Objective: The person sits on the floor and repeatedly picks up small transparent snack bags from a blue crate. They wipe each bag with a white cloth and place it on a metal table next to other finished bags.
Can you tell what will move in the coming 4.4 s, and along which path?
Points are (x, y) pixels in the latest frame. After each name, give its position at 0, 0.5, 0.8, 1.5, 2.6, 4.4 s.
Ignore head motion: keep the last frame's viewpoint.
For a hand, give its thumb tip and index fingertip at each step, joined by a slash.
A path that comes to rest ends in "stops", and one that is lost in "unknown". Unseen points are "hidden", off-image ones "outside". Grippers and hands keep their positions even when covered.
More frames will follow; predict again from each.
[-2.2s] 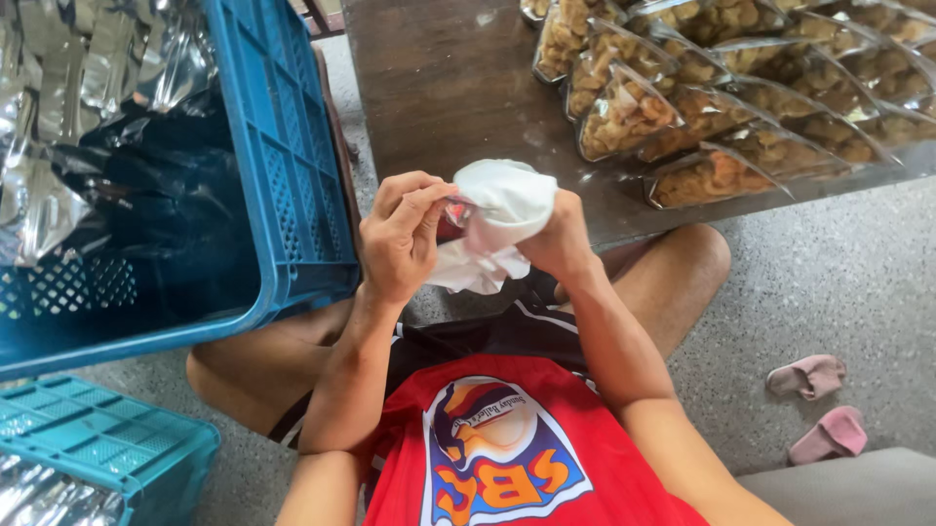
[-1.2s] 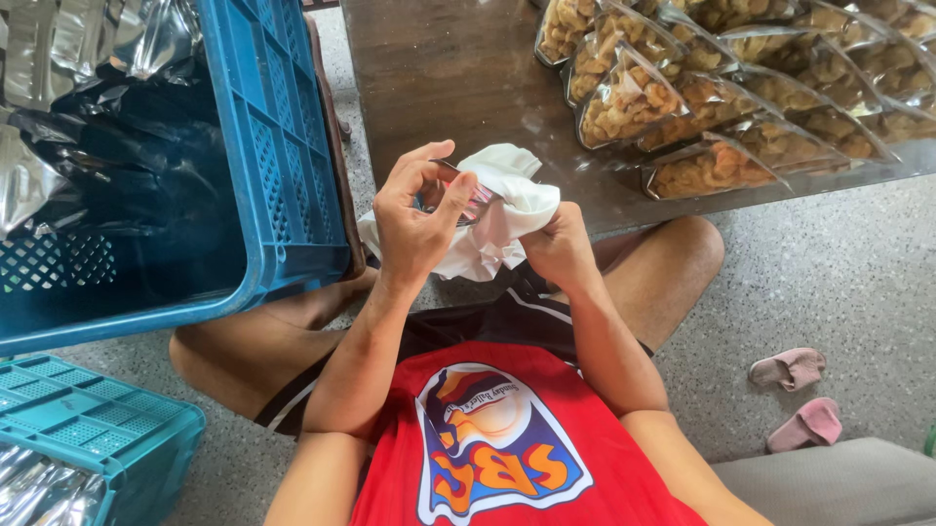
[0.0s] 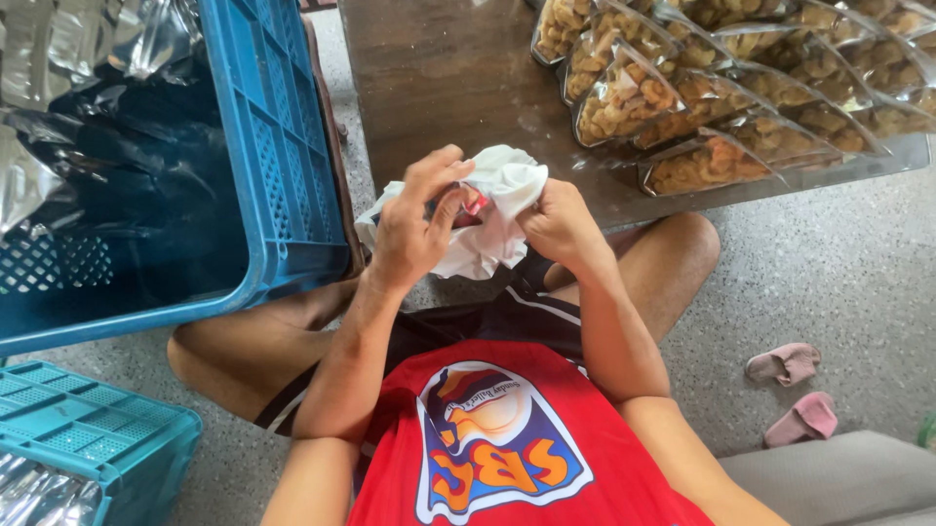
white cloth: (494, 207) (480, 184) (492, 210) (483, 221) (507, 223) (256, 192)
clear and silver snack bag: (461, 207) (460, 210) (464, 210) (450, 211) (530, 123) (630, 159)
left hand: (461, 193)/(462, 171) (456, 183)/(463, 175) (453, 184)/(454, 177) (469, 200)/(463, 182) (559, 136)/(557, 146) (34, 209)/(25, 199)
right hand: (502, 201)/(488, 180) (490, 207)/(483, 182) (505, 210)/(491, 191) (494, 231)/(491, 215) (566, 203)/(537, 189) (265, 254)/(245, 210)

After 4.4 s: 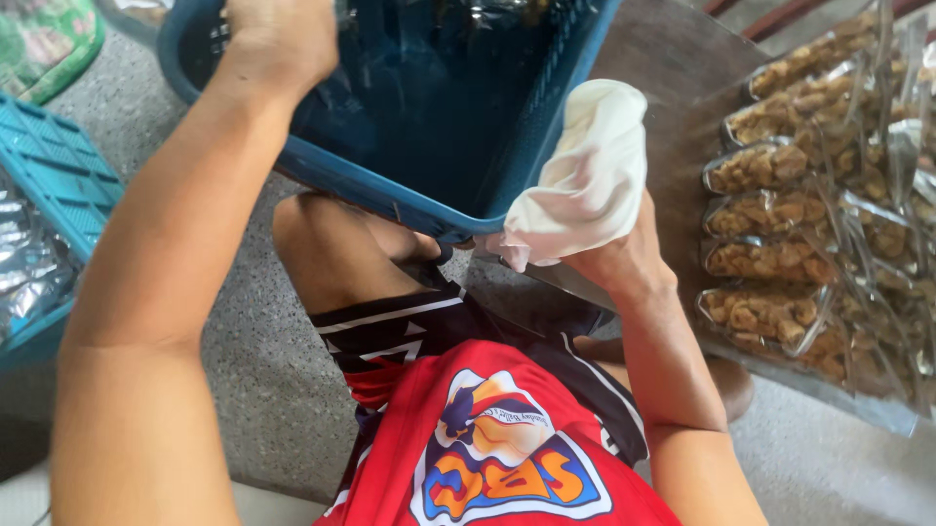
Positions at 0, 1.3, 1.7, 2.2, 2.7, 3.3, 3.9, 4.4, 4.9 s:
white cloth: (585, 175) (691, 275) (686, 274) (651, 299) (641, 304) (677, 304) (671, 300) (657, 292) (714, 301)
clear and silver snack bag: hidden (689, 251) (670, 259) (663, 255) (642, 232) (670, 236) (660, 266) (676, 250) (710, 273)
left hand: (316, 34)/(314, 20) (686, 279)/(696, 276) (679, 277)/(683, 279) (679, 260)/(670, 200) (665, 183)/(665, 176) (698, 254)/(665, 205) (706, 298)/(675, 215) (709, 298)/(704, 241) (696, 291)/(720, 273)
right hand: (541, 223)/(561, 181) (652, 280)/(683, 249) (639, 279)/(666, 247) (642, 305)/(655, 258) (611, 292)/(648, 266) (677, 303)/(693, 278) (699, 297)/(694, 276) (651, 297)/(674, 269) (707, 308)/(762, 274)

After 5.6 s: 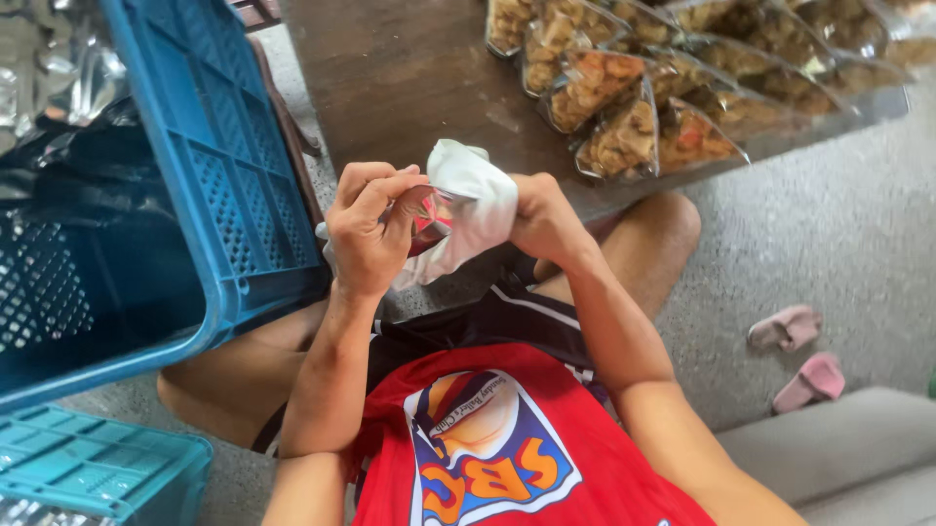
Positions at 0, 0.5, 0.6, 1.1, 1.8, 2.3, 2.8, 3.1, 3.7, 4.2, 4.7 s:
white cloth: (471, 205) (462, 215) (467, 218) (439, 197) (476, 211) (457, 200) (491, 185) (489, 187) (400, 189) (85, 112) (123, 99)
clear and silver snack bag: (430, 213) (441, 189) (442, 193) (421, 212) (431, 219) outside (499, 8) (507, 26) (515, 32) stops
left hand: (428, 184)/(420, 174) (425, 176)/(415, 176) (427, 177)/(420, 177) (422, 195)/(413, 199) (438, 195)/(444, 187) outside/(379, 19) (522, 16)/(516, 33) outside/(522, 11) (424, 269)/(416, 251) outside/(9, 122) (57, 116)/(62, 115)
right hand: (478, 215)/(468, 196) (496, 209)/(479, 195) (498, 210)/(480, 197) (457, 199)/(451, 189) (497, 216)/(485, 207) (533, 184)/(494, 183) (525, 172)/(506, 147) (521, 174)/(504, 149) (441, 166)/(431, 142) (137, 99)/(115, 34) (132, 154)/(108, 38)

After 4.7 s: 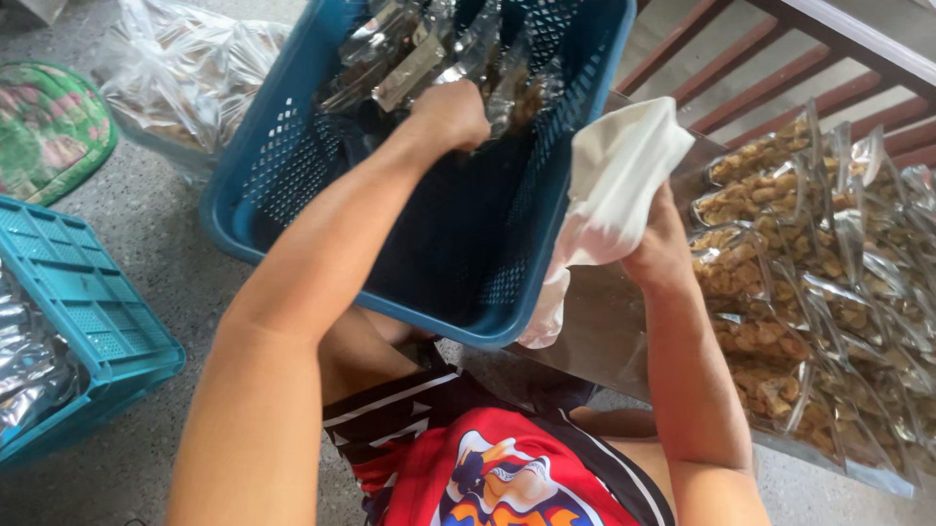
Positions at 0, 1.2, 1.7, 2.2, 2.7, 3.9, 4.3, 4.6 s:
white cloth: (614, 183) (691, 340) (664, 342) (694, 360) (701, 340) (681, 351) (700, 328) (705, 348)
clear and silver snack bag: (468, 66) (704, 284) (700, 275) (677, 293) (671, 326) (684, 322) (696, 338) (690, 342)
left hand: (478, 114)/(472, 110) (709, 318)/(700, 333) (691, 269)/(688, 262) (708, 290)/(675, 246) (692, 339)/(691, 296) (717, 321)/(708, 305) (725, 345)/(717, 340) (725, 346)/(716, 344)
right hand: (598, 218)/(630, 145) (669, 321)/(711, 289) (674, 359)/(719, 318) (682, 374)/(695, 360) (710, 337)/(711, 326) (698, 359)/(706, 339) (715, 347)/(714, 333) (716, 360)/(715, 339)

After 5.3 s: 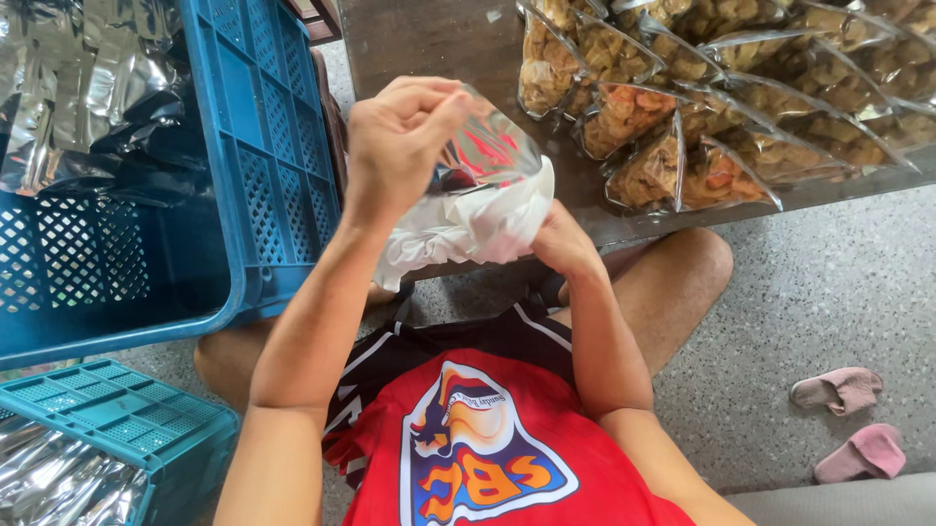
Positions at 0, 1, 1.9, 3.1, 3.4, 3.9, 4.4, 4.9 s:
white cloth: (475, 222) (441, 206) (284, 153) (359, 114) (433, 148) (457, 168) (463, 196) (495, 173)
clear and silver snack bag: (483, 143) (577, 102) (591, 103) stops
clear and silver snack bag: hidden hidden hidden (313, 211) (409, 197) (412, 187) (374, 155) (427, 167)
left hand: (462, 104)/(470, 111) (552, 129)/(557, 133) (89, 34)/(74, 34) (289, 205)/(307, 200) (410, 216)/(422, 203) (415, 224)/(423, 222) (366, 166)/(359, 142) (400, 164)/(400, 117)
right hand: (505, 225)/(494, 207) (583, 175)/(558, 151) (277, 113)/(278, 101) (368, 199)/(343, 129) (435, 217)/(431, 161) (445, 219)/(443, 172) (442, 258)/(449, 223) (493, 202)/(498, 142)

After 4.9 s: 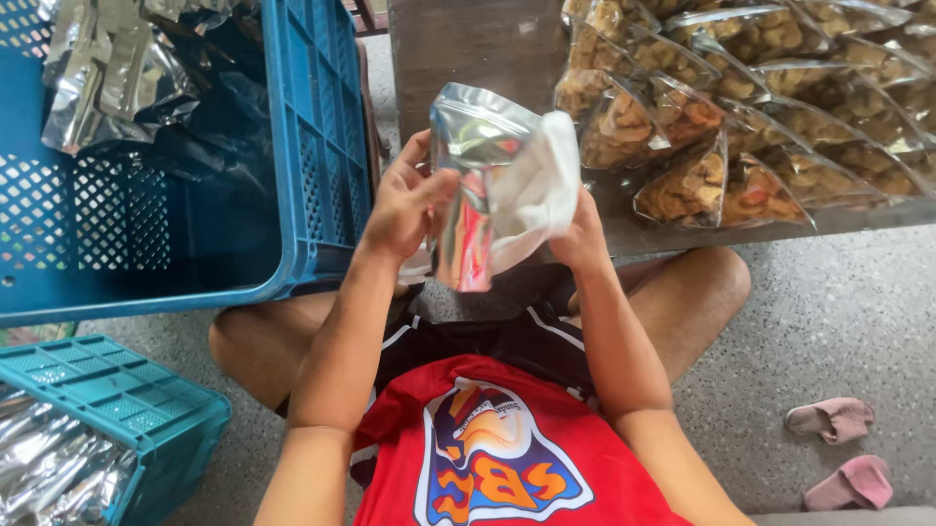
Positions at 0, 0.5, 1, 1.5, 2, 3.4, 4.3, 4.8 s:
white cloth: (534, 190) (494, 235) (506, 242) (511, 224) (499, 196) (498, 219) (500, 238) (468, 215)
clear and silver snack bag: (471, 178) (475, 188) (487, 202) (471, 210) (483, 220) (488, 220) (573, 139) (609, 154)
left hand: (452, 173)/(451, 127) (468, 166)/(477, 155) (466, 176)/(459, 170) (457, 193)/(449, 186) (491, 197)/(492, 191) (485, 203)/(482, 188) (531, 138)/(538, 148) (655, 171)/(647, 178)
right hand: (529, 218)/(539, 161) (516, 176)/(507, 164) (552, 201)/(547, 191) (563, 179)/(587, 178) (513, 215)/(512, 195) (530, 228)/(517, 211) (555, 227)/(519, 221) (595, 224)/(574, 212)

